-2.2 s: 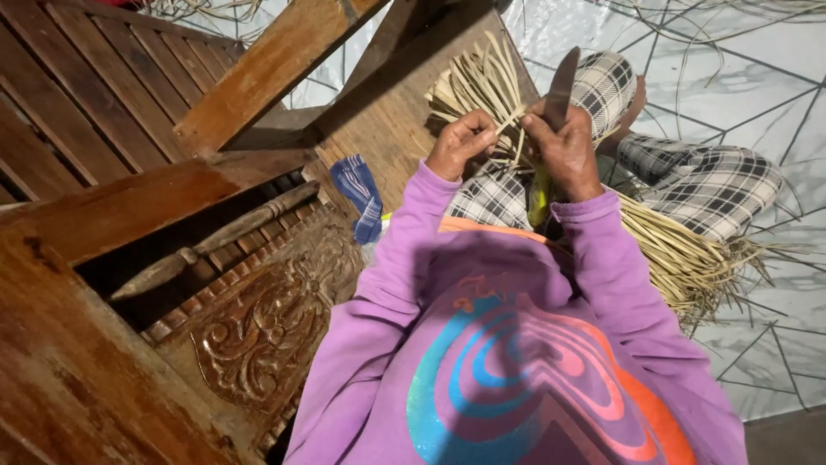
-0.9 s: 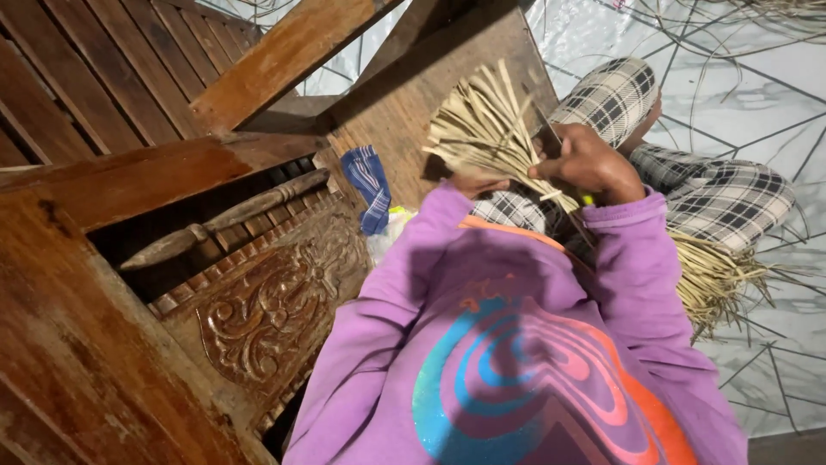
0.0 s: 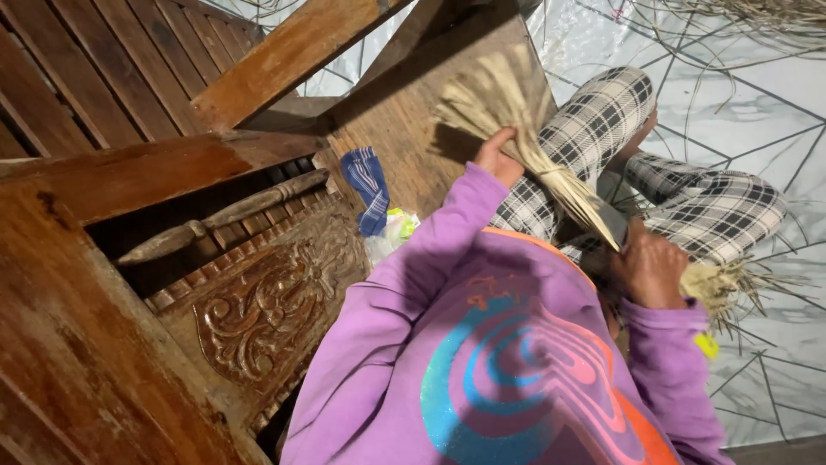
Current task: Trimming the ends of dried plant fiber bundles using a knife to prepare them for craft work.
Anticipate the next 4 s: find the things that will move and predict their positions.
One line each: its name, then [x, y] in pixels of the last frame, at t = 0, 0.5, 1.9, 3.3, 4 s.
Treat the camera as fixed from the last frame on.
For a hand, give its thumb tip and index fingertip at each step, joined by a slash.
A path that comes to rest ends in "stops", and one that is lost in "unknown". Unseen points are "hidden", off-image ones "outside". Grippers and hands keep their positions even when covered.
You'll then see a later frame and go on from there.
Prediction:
tied bundle of dried plant fibers: [552, 178] [555, 193] [507, 192] [534, 190] [505, 209]
knife with yellow-green handle: [627, 243] [662, 239] [571, 153] [655, 221] [484, 140]
left hand: [509, 133]/[518, 129] [537, 159]/[546, 158] [420, 142]/[406, 135] [518, 192]/[517, 168] [504, 202]/[511, 186]
right hand: [614, 248]/[636, 236] [625, 262]/[643, 226] [536, 177]/[547, 148] [637, 217]/[639, 214] [485, 104]/[498, 112]

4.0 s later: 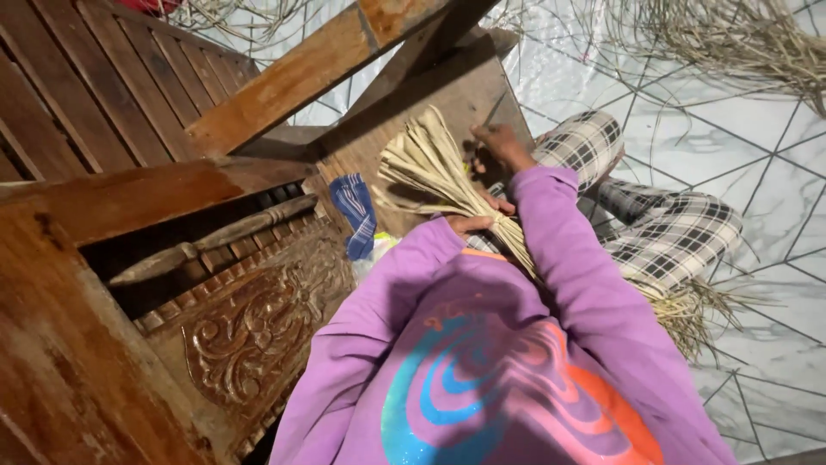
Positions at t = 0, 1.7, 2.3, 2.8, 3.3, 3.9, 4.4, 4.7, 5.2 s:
tied bundle of dried plant fibers: [499, 223] [544, 198] [511, 197] [497, 190] [515, 187] [478, 153] [510, 204] stops
knife with yellow-green handle: [475, 158] [489, 141] [505, 110] [533, 96] [583, 73] [482, 109] [551, 116] [554, 123] [577, 127]
left hand: [497, 217]/[503, 201] [508, 148]/[505, 164] [503, 176]/[485, 189] [492, 180]/[478, 184] [501, 178]/[484, 184] [496, 185]/[494, 164] [481, 178]/[477, 159] [502, 152]/[499, 143] [490, 143]/[487, 134]

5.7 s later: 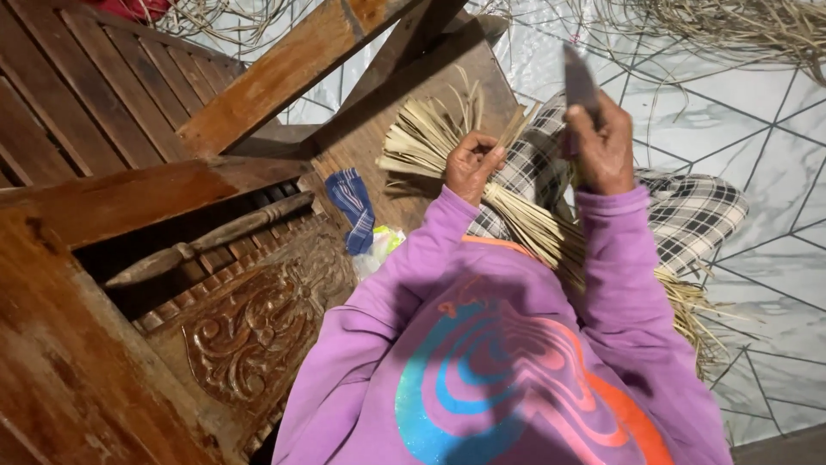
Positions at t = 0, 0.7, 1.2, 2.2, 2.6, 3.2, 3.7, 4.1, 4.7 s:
knife with yellow-green handle: [581, 106] [535, 149] [532, 144] [513, 141] [521, 248] [502, 128] [513, 172] [574, 126] [499, 140]
short flat bamboo strip: [515, 127] [525, 136] [520, 135] [524, 150] [517, 141] [522, 132] [519, 132] [517, 133] [521, 145]
left hand: [501, 148]/[494, 140] [507, 152]/[504, 145] [470, 129]/[497, 139] [506, 96]/[502, 121] [477, 113]/[484, 149] [497, 150]/[484, 135] [496, 110]/[506, 138] [481, 109]/[495, 118] [480, 113]/[495, 124]
right hand: [570, 104]/[560, 113] [508, 144]/[520, 156] [511, 129]/[531, 148] [502, 155]/[521, 160] [499, 280]/[512, 262] [490, 149]/[505, 148] [494, 185]/[515, 189] [513, 163]/[557, 138] [478, 158]/[494, 155]

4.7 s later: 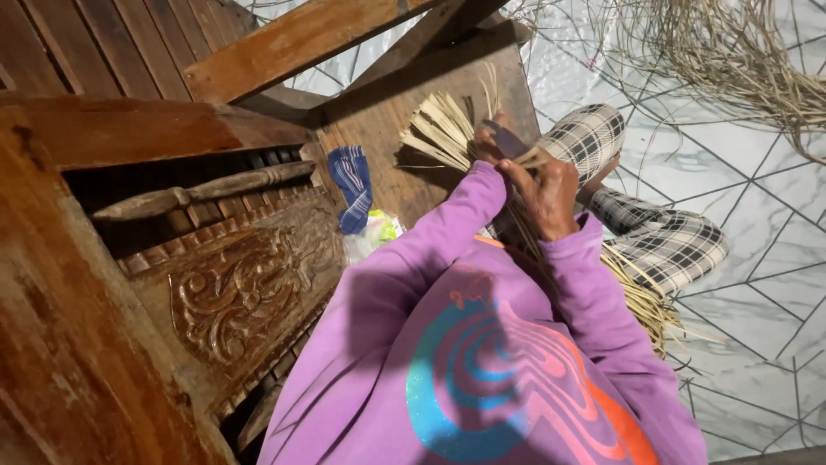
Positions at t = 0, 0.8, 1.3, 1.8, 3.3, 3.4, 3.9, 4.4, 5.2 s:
knife with yellow-green handle: [514, 149] [541, 122] [540, 112] [563, 128] [526, 239] [570, 199] [559, 129] [556, 129] [552, 133]
short flat bamboo strip: [528, 158] [540, 135] [544, 125] [529, 144] [524, 142] [525, 137] [534, 122] [532, 120] hidden
left hand: [494, 119]/[506, 132] [498, 113]/[511, 131] [523, 155]/[512, 131] [521, 140]/[521, 142] [520, 107]/[528, 135] [506, 116]/[512, 137] [500, 118]/[509, 141] [513, 147]/[509, 145] [504, 130]/[501, 135]
right hand: [499, 162]/[515, 162] [515, 140]/[534, 136] [542, 118]/[544, 126] [525, 151]/[549, 138] [493, 238]/[519, 252] [520, 198]/[543, 203] [526, 143]/[533, 137] [521, 138]/[532, 149] [513, 151]/[522, 151]

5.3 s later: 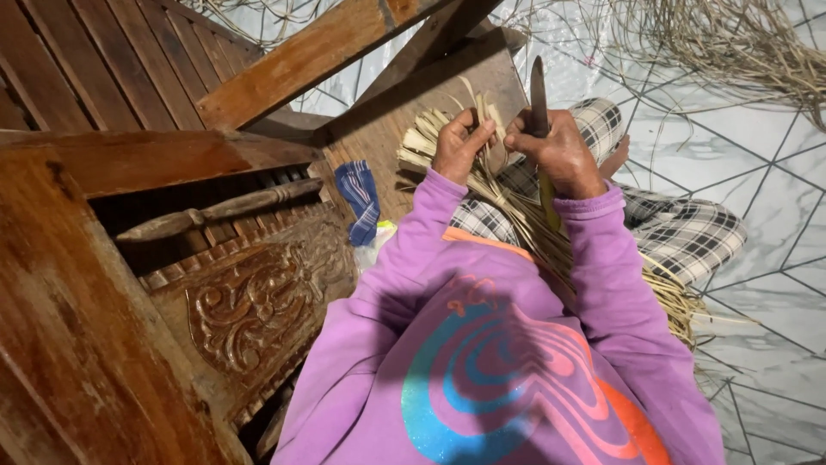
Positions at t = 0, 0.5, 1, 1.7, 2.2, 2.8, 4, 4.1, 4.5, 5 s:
knife with yellow-green handle: [539, 119] [533, 119] [529, 116] [531, 117] [523, 115] [529, 119] [512, 116] [509, 115] [518, 112] [512, 110]
left hand: [492, 119]/[490, 126] [502, 130]/[493, 129] [491, 126]/[487, 129] [475, 121]/[472, 120] [488, 131]/[486, 128] [493, 137]/[487, 130] [464, 121]/[466, 114] [473, 121]/[473, 122] [485, 133]/[480, 132] [484, 133]/[486, 132]
right hand: [505, 142]/[511, 139] [502, 138]/[506, 138] [494, 128]/[498, 128] [501, 129]/[504, 135] [491, 131]/[498, 145] [499, 130]/[502, 136] [485, 136]/[488, 134] [479, 135]/[487, 138] [487, 133]/[494, 138] [492, 133]/[494, 135]

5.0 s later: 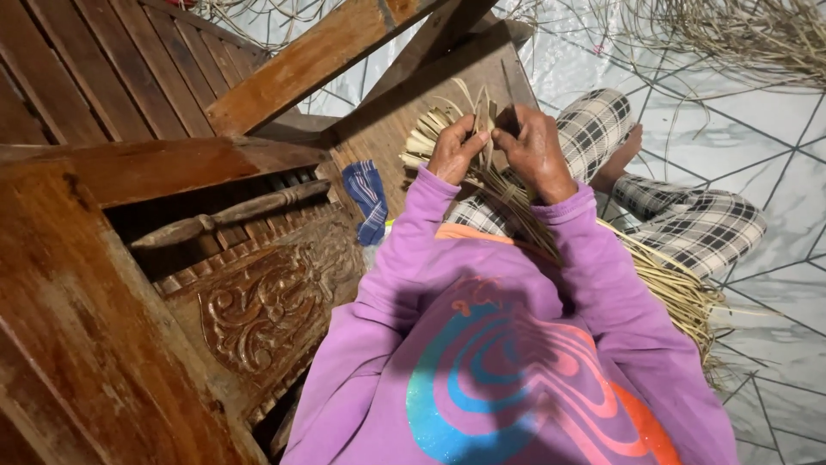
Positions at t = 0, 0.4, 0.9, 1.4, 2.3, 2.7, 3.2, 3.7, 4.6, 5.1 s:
knife with yellow-green handle: [515, 111] [518, 111] [539, 121] [531, 117] [510, 119] [507, 127] [515, 123] [513, 123] [505, 126] [499, 122]
left hand: [488, 134]/[490, 134] [488, 147]/[490, 144] [504, 148]/[497, 143] [501, 143]/[491, 136] [482, 138]/[482, 138] [460, 129]/[462, 130] [478, 136]/[480, 137] [477, 140]/[479, 139] [475, 141]/[476, 144] [467, 141]/[465, 143]
right hand: [495, 135]/[497, 136] [502, 129]/[505, 129] [514, 143]/[506, 128] [506, 129]/[508, 126] [486, 132]/[500, 143] [486, 149]/[493, 156] [486, 139]/[496, 144] [482, 141]/[492, 145] [481, 139]/[488, 150] [469, 145]/[479, 145]

